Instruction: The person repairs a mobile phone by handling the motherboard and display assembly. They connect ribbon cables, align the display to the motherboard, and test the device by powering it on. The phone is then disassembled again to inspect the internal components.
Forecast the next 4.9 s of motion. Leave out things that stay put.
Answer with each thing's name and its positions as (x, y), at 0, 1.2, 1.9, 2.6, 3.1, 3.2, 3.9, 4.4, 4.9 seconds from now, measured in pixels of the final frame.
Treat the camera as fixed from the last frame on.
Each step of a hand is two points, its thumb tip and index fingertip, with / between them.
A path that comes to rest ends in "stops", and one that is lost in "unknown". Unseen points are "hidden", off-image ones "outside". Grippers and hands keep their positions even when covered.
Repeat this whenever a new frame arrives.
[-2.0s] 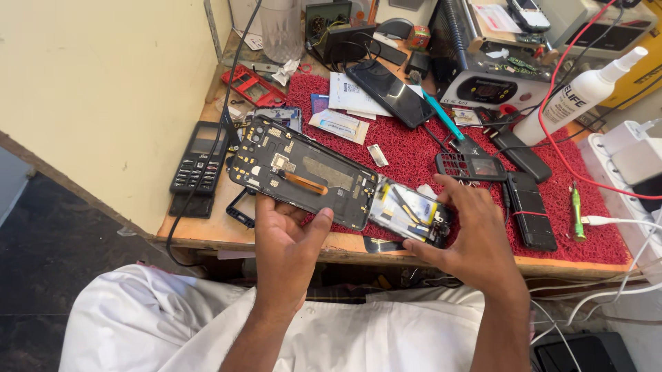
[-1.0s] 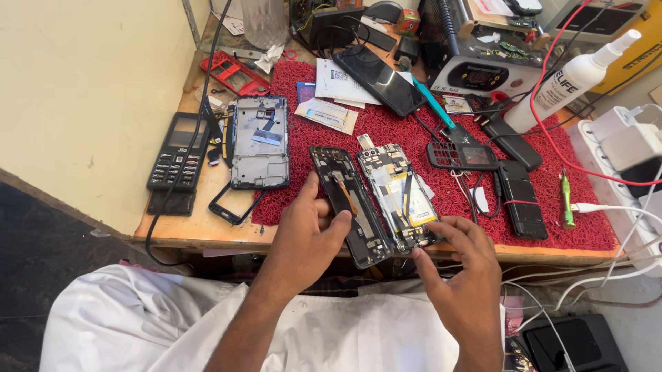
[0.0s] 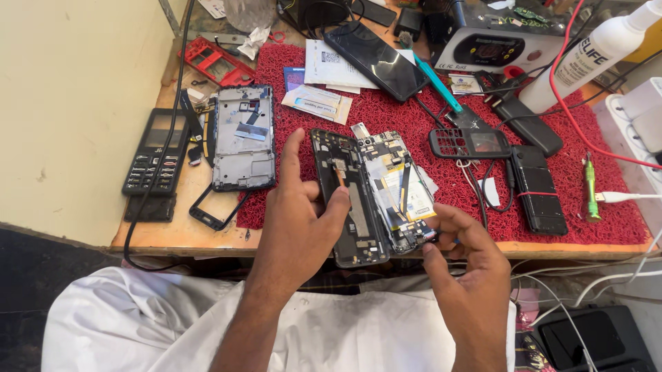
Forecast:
black phone back housing with orange ribbon cable: (349, 196) (362, 189) (349, 182) stops
smartphone display assembly with motherboard and battery: (398, 190) (405, 176) stops
left hand: (340, 193)/(291, 133) (346, 191)/(328, 152) (360, 204)/(338, 168) (364, 210)/(339, 174) (363, 210)/(341, 175) (362, 211)/(340, 174) (361, 222)/(346, 189) (358, 225)/(343, 190) (352, 228)/(340, 195)
right hand: (424, 250)/(437, 209) (430, 239)/(465, 178) (422, 186)/(421, 174) (432, 182)/(425, 173) (428, 176)/(426, 168) (432, 174)/(430, 169) (434, 173)/(433, 172) (428, 173)/(433, 169) (436, 204)/(469, 202)

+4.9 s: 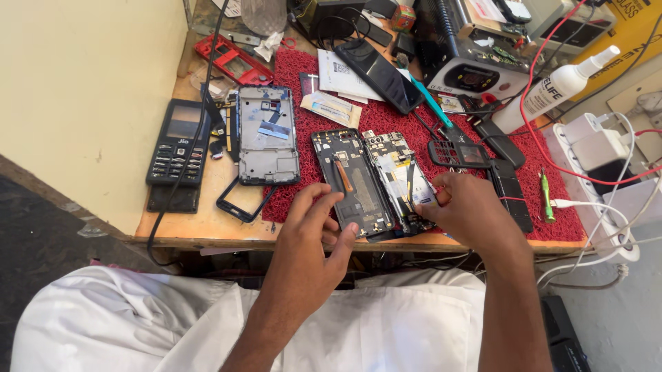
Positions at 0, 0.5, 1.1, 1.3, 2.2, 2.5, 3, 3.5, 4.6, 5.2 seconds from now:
black phone back housing with orange ribbon cable: (353, 182) (353, 182) (352, 182) (350, 180) (341, 181) (340, 180) (337, 182) (345, 215) stops
smartphone display assembly with motherboard and battery: (400, 182) (400, 181) (402, 181) (402, 175) (386, 168) (376, 170) (369, 173) (362, 168) (348, 170) (358, 176)
left hand: (353, 227)/(340, 197) (356, 240)/(343, 201) (353, 242)/(342, 201) (350, 242)/(338, 201) (347, 242)/(337, 202) (345, 243)/(337, 202) (347, 242)/(337, 202) (342, 228)/(333, 193) (322, 199)/(385, 89) (325, 182)/(399, 100)
right hand: (418, 209)/(446, 207) (399, 178)/(435, 206) (414, 143)/(434, 193) (418, 137)/(426, 181) (395, 168)/(387, 159) (375, 171)/(372, 160) (352, 176)/(373, 141) (348, 179)/(383, 125) (329, 201)/(371, 108) (388, 162)/(385, 140)

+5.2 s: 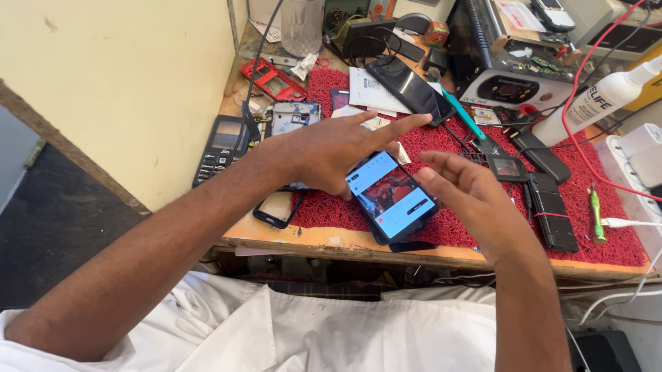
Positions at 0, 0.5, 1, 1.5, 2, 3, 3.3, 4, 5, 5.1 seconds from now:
smartphone display assembly with motherboard and battery: (385, 188) (378, 190) (370, 199) (363, 197) (365, 200) (366, 205) (367, 208) (364, 204) (362, 198) (364, 198)
left hand: (356, 194)/(430, 115) (332, 186)/(401, 163) (331, 185)/(398, 178) (323, 186)/(396, 179) (318, 187)/(394, 180) (323, 185)/(400, 182) (319, 191)/(400, 184) (326, 185)/(403, 186) (317, 183)/(393, 179) (319, 184)/(394, 181)
right hand: (419, 176)/(417, 154) (439, 220)/(431, 176) (405, 264)/(418, 218) (387, 263)/(398, 235) (379, 257)/(384, 245) (383, 254)/(385, 239) (382, 259)/(384, 243) (377, 259)/(381, 241) (412, 244)/(430, 206) (404, 247)/(429, 203)

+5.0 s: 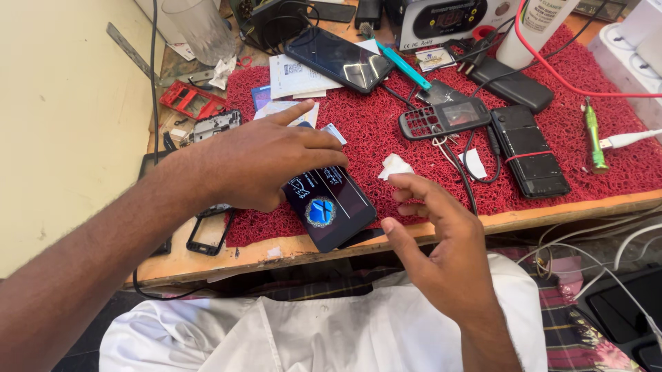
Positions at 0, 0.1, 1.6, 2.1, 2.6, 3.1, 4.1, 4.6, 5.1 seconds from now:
smartphone display assembly with motherboard and battery: (323, 190) (325, 190) (377, 152) (403, 147) (388, 142) (445, 128) (473, 209) (467, 206) (463, 174)
left hand: (271, 188)/(350, 160) (273, 188)/(352, 162) (360, 209)/(356, 213) (380, 224)/(357, 191) (380, 229)/(351, 180) (373, 222)/(345, 176) (379, 244)/(342, 190) (393, 250)/(326, 177) (389, 249)/(346, 182)
right hand: (382, 227)/(393, 180) (371, 233)/(390, 178) (376, 196)/(414, 117) (398, 203)/(430, 120) (382, 219)/(430, 118) (403, 222)/(464, 120) (388, 272)/(455, 168) (387, 273)/(451, 169) (392, 266)/(462, 155)

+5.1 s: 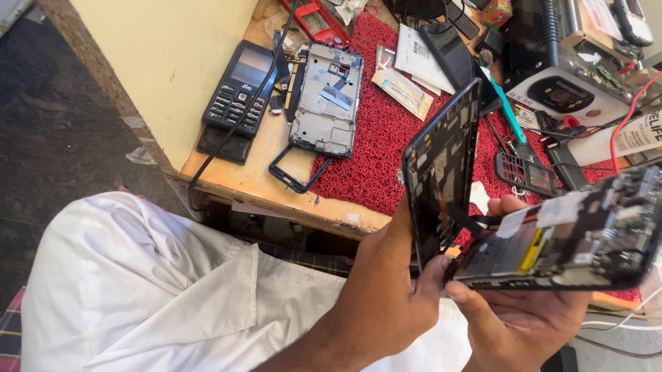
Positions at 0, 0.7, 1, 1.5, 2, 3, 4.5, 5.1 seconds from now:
black phone back housing with orange ribbon cable: (441, 176) (395, 164) (370, 179) (386, 180) (392, 167) (468, 187) (433, 146) (413, 141)
smartphone display assembly with motherboard and battery: (564, 236) (472, 176) (426, 173) (434, 176) (448, 180) (590, 247) (526, 175) (441, 146)
left hand: (443, 262)/(440, 187) (425, 230)/(421, 198) (422, 231)/(428, 196) (428, 211)/(439, 191) (429, 220)/(434, 197) (463, 297)/(461, 185) (441, 220)/(435, 175) (414, 200)/(407, 154)
right hand: (453, 279)/(553, 217) (420, 254)/(529, 176) (406, 231)/(500, 142) (411, 225)/(507, 130) (428, 234)/(516, 149) (501, 299)/(560, 213) (454, 251)/(550, 180) (444, 166)/(458, 142)

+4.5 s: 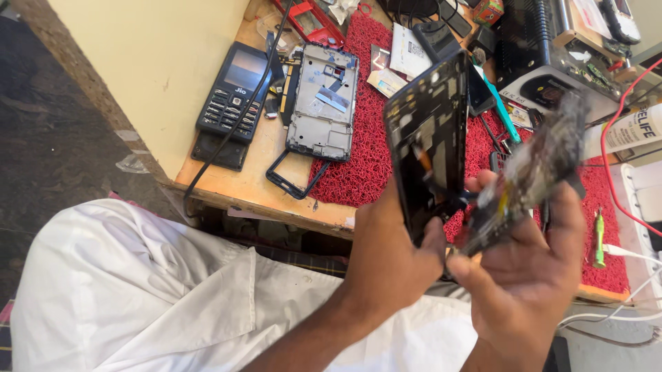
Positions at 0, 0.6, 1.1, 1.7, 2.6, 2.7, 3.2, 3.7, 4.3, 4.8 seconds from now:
black phone back housing with orange ribbon cable: (429, 147) (408, 141) (391, 145) (388, 138) (388, 119) (389, 119) (388, 111) (396, 112) (394, 107) (411, 103)
smartphone display assembly with motherboard and battery: (522, 176) (435, 145) (429, 150) (433, 146) (471, 163) (473, 167) (465, 166) stops
left hand: (438, 221)/(431, 175) (410, 200)/(402, 153) (389, 208)/(396, 164) (395, 203)/(399, 164) (393, 190)/(397, 161) (393, 190)/(397, 163) (397, 190)/(400, 164) (397, 185)/(406, 163) (399, 186)/(401, 163) (398, 172)/(402, 168)
right hand: (453, 253)/(546, 180) (439, 166)/(452, 140) (417, 180)/(455, 144) (412, 185)/(464, 142) (419, 225)/(493, 171) (419, 228)/(494, 173) (406, 223)/(498, 175) (413, 225)/(502, 171) stops

